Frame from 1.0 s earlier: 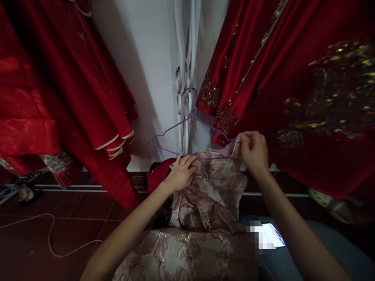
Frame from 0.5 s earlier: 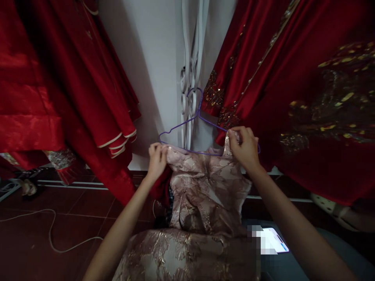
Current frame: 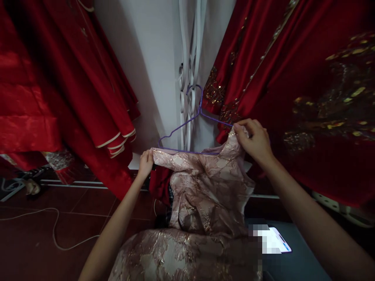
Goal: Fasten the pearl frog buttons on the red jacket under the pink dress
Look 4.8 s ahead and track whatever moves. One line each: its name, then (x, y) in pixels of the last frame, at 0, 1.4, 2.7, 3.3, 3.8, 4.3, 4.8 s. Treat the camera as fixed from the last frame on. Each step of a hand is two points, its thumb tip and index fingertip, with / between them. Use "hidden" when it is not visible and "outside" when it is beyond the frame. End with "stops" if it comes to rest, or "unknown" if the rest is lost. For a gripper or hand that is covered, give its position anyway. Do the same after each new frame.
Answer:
red jacket with pearl buttons: (160, 184) (160, 184) (157, 161) (162, 171) (175, 177) (166, 174) (161, 172)
left hand: (152, 152)/(155, 156) (154, 142)/(159, 141) (162, 137)/(161, 140) (163, 133)/(164, 131) (196, 115)/(192, 113) (178, 126)/(176, 132) (179, 126)/(174, 130)
right hand: (235, 128)/(236, 128) (232, 130)/(230, 131) (238, 131)/(235, 133) (241, 132)/(239, 133) (233, 133)/(235, 137) (199, 138)/(198, 145) (193, 140)/(188, 151)

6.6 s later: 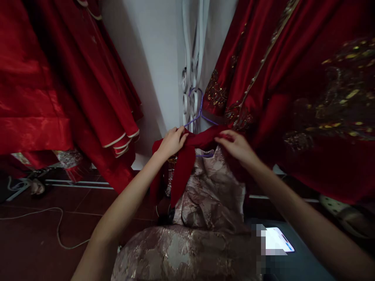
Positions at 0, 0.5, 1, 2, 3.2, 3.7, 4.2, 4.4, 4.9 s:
red jacket with pearl buttons: (191, 153) (199, 146) (199, 152) stops
left hand: (188, 135)/(185, 135) (189, 146)/(188, 148) (197, 158)/(197, 151) (200, 161)/(198, 155) (201, 159)/(200, 154) (201, 159)/(202, 155) (203, 160)/(204, 155) (198, 164)/(197, 158) (223, 177)/(229, 172)
right hand: (215, 138)/(218, 137) (213, 157)/(215, 154) (203, 154)/(204, 151) (205, 157)/(202, 152) (206, 157)/(201, 149) (204, 156)/(201, 147) (202, 154)/(203, 146) (205, 169)/(208, 150) (243, 172)/(238, 164)

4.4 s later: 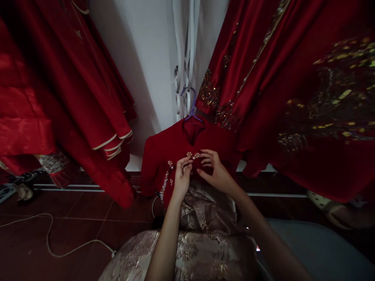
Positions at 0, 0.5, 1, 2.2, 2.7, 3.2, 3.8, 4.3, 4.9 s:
left hand: (191, 166)/(190, 160) (216, 178)/(223, 173) (205, 165)/(212, 164) (177, 175)/(177, 171) (177, 173)/(170, 165) (175, 171)/(172, 163) (174, 170)/(172, 164) (173, 169)/(172, 166) (177, 179)/(176, 173)
right hand: (199, 171)/(202, 151) (236, 173)/(231, 165) (237, 174)/(229, 161) (180, 178)/(184, 171) (180, 175)/(184, 173) (179, 169)/(181, 164) (178, 167)/(178, 164) (178, 166)/(178, 164) (198, 173)/(195, 174)

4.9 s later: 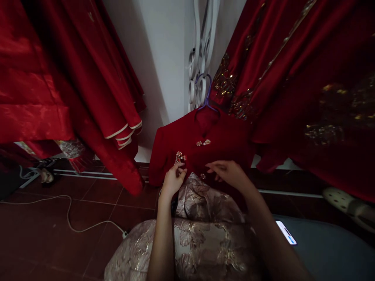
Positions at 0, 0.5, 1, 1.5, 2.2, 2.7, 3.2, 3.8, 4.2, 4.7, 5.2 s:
left hand: (187, 170)/(186, 164) (183, 175)/(175, 162) (183, 174)/(177, 168) (196, 172)/(195, 169) (195, 174)/(192, 171) (195, 175)/(194, 171) (195, 175)/(193, 170) (193, 172)/(188, 171) (185, 176)/(189, 173) (195, 175)/(195, 170) (198, 174)/(196, 172)
right hand: (209, 165)/(206, 166) (203, 178)/(202, 175) (201, 178)/(205, 175) (205, 167)/(208, 166) (199, 170)/(201, 169) (199, 169)/(201, 169) (199, 170)/(200, 169) (199, 173)/(199, 165) (212, 166)/(211, 161) (200, 172)/(200, 168) (202, 174)/(200, 169)

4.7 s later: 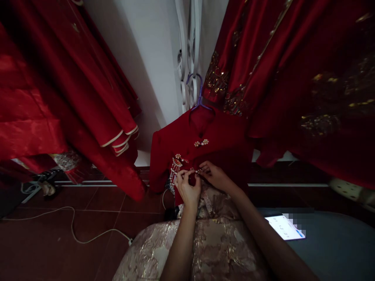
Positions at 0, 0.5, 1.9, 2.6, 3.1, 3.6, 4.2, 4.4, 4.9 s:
left hand: (195, 176)/(194, 171) (198, 175)/(196, 173) (180, 161)/(180, 160) (185, 161)/(183, 159) (203, 147)/(202, 141) (206, 143)/(203, 142) (203, 140)/(203, 141) (201, 142)/(205, 141) (204, 142)/(201, 141)
right hand: (201, 172)/(200, 168) (202, 174)/(200, 170) (208, 176)/(208, 179) (209, 176)/(208, 179) (216, 175)/(215, 178) (222, 177)/(222, 179) (220, 175)/(218, 175) (220, 162)/(213, 163) (222, 160)/(213, 157)

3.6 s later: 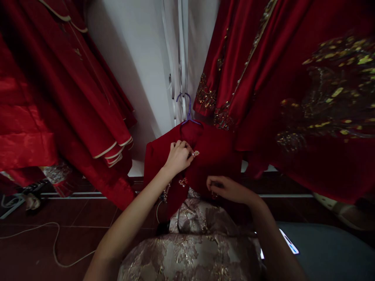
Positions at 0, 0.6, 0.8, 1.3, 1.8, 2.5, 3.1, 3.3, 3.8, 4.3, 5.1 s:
pink brocade dress: (199, 217) (199, 217) (199, 217) (199, 217) (199, 217) (199, 217) (199, 217) (199, 217) (201, 198) (202, 196) (204, 199)
red jacket with pearl buttons: (194, 162) (192, 161) (192, 161) (190, 163) (191, 163) (188, 145) (193, 143) (192, 147) (155, 194) stops
left hand: (195, 156)/(193, 155) (193, 153)/(193, 153) (190, 154)/(194, 153) (193, 154)/(191, 153) (191, 155)/(197, 154) (168, 154)/(163, 137) (150, 146)/(152, 140) (151, 148)/(152, 148) (156, 162)/(159, 152) (157, 141)/(158, 141) (197, 163)/(199, 161)
right hand: (211, 189)/(211, 192) (208, 187)/(207, 187) (207, 175)/(201, 175) (209, 173)/(202, 169) (216, 167)/(210, 164) (202, 139)/(215, 138) (220, 141)/(230, 136) (224, 145)/(234, 140) (233, 132)/(231, 137) (235, 131)/(234, 132) (241, 146)/(241, 143)

